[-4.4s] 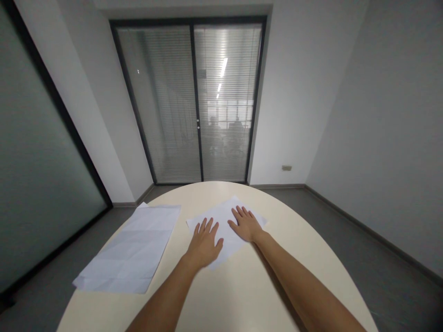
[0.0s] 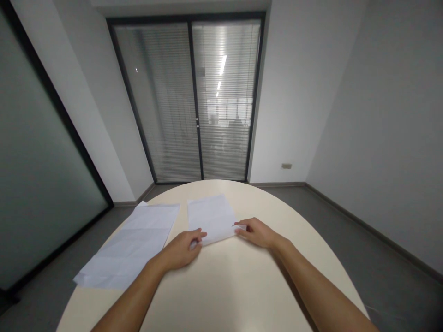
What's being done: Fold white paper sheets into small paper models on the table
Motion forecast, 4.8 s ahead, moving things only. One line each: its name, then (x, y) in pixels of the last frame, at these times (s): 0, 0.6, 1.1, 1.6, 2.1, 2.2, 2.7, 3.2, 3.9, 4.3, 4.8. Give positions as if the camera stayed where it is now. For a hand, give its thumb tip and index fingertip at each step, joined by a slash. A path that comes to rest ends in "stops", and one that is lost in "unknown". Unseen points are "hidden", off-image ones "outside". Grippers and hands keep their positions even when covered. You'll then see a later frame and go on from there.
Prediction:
white paper sheet: (213, 219) (213, 218) (217, 216) (218, 216) (216, 218) (216, 220) (218, 230) (220, 233) (220, 232) (215, 225) (215, 226)
left hand: (201, 246)/(207, 237) (200, 228)/(202, 223) (199, 224)/(196, 223) (200, 229)/(198, 220) (197, 230)/(187, 211) (197, 231)/(187, 212) (205, 241)/(202, 224) (211, 247)/(210, 229) (210, 247)/(212, 228) (206, 244)/(209, 231) (208, 247)/(210, 233)
right hand: (236, 231)/(237, 234) (237, 228)/(234, 221) (238, 220)/(237, 222) (240, 219)/(241, 220) (240, 221)/(238, 210) (240, 222)/(238, 210) (235, 225)/(230, 210) (222, 238)/(219, 223) (231, 229)/(235, 214) (225, 241)/(220, 228) (226, 243)/(221, 230)

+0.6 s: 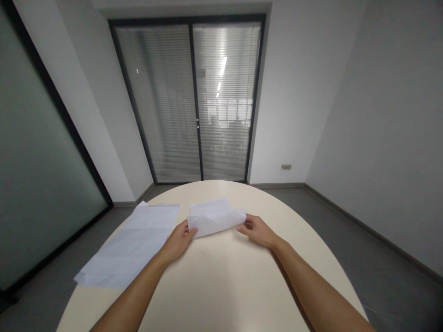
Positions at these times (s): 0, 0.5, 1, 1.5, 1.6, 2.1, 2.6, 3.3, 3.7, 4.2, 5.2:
white paper sheet: (213, 219) (217, 217) (218, 216) (216, 218) (216, 221) (218, 230) (220, 233) (221, 232) (215, 226) stops
left hand: (201, 228)/(203, 223) (200, 224)/(196, 223) (200, 229)/(198, 220) (198, 230)/(188, 212) (197, 231)/(188, 213) (205, 240)/(203, 224) (211, 247)/(211, 230) (210, 246)/(213, 228) (207, 243)/(209, 231) (208, 246)/(210, 233) (204, 237)/(206, 237)
right hand: (237, 228)/(234, 222) (238, 221)/(237, 222) (240, 219)/(241, 220) (240, 221)/(238, 211) (240, 222)/(238, 211) (235, 225)/(230, 210) (222, 238)/(220, 223) (231, 229)/(235, 215) (225, 241)/(220, 228) (226, 242)/(221, 230) (237, 222)/(235, 224)

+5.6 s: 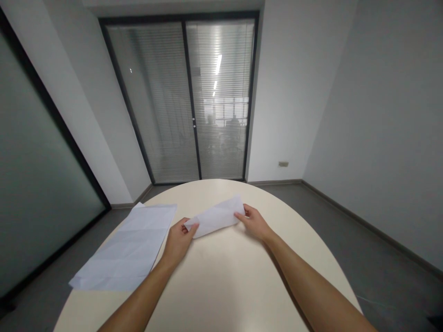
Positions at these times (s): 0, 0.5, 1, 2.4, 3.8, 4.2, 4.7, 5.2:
white paper sheet: (215, 217) (221, 231) (225, 247) (213, 226) (210, 224) stops
left hand: (199, 224)/(197, 227) (199, 227)/(196, 221) (211, 254)/(220, 241) (204, 240)/(203, 226) (204, 236)/(204, 229) (204, 237)/(204, 229) (204, 240)/(214, 232) (207, 240)/(215, 233)
right hand: (235, 213)/(233, 211) (238, 209)/(238, 207) (233, 217)/(232, 211) (224, 252)/(217, 235) (230, 226)/(223, 216) (230, 227)/(221, 224) (229, 227)/(221, 226) (225, 229)/(218, 223)

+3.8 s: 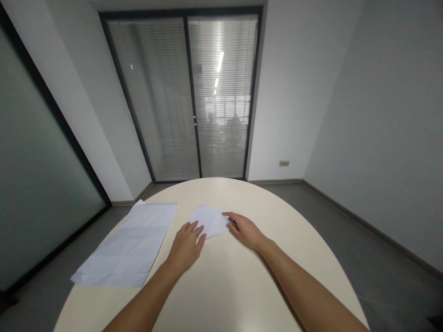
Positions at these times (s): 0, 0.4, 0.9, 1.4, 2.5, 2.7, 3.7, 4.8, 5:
left hand: (203, 234)/(203, 227) (203, 235)/(203, 227) (203, 238)/(213, 230) (206, 238)/(214, 231) (208, 241)/(215, 234) (209, 246)/(216, 237) (210, 248)/(218, 239) (205, 233)/(207, 223) (203, 231)/(204, 217)
right hand: (229, 225)/(223, 215) (229, 225)/(221, 222) (228, 226)/(220, 224) (224, 227)/(217, 222) (223, 229)/(224, 216) (228, 225)/(228, 214) (223, 232)/(221, 223) (223, 231)/(219, 226) (222, 231)/(218, 229)

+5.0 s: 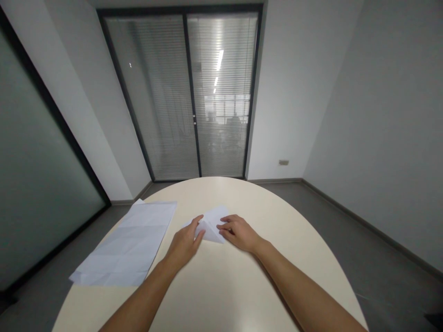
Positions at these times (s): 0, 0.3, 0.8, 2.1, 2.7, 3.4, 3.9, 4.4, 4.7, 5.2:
white paper sheet: (211, 225) (210, 226) (210, 225) (210, 229) (213, 228) (216, 238) (212, 230) stops
left hand: (202, 230)/(203, 217) (201, 231)/(200, 214) (206, 236)/(208, 232) (208, 239)/(205, 227) (209, 239)/(211, 229) (207, 235)/(206, 230) (210, 238)/(211, 232) (209, 241)/(211, 234) (208, 240)/(211, 234) (206, 237)/(209, 235)
right hand: (221, 230)/(217, 228) (220, 235)/(215, 228) (218, 236)/(214, 226) (216, 245)/(211, 228) (217, 239)/(216, 224) (218, 244)/(216, 238) (216, 247)/(212, 225) (217, 242)/(216, 223) (219, 242)/(215, 222) (220, 241)/(215, 227)

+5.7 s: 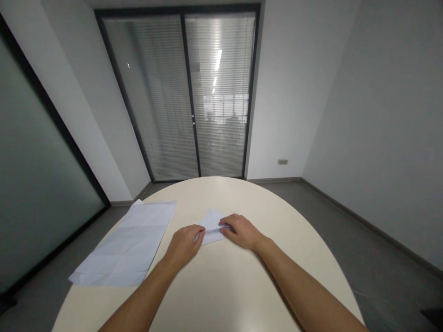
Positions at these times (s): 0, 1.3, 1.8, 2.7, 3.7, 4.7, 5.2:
left hand: (203, 232)/(206, 231) (200, 230)/(208, 228) (208, 235)/(211, 228) (208, 237)/(214, 226) (210, 239)/(213, 229) (208, 237)/(212, 226) (208, 237)/(209, 227)
right hand: (222, 229)/(219, 225) (212, 240)/(208, 226) (214, 239)/(214, 220) (214, 241)/(212, 221) (219, 233)/(219, 219) (218, 242)/(211, 234) (217, 242)/(213, 227)

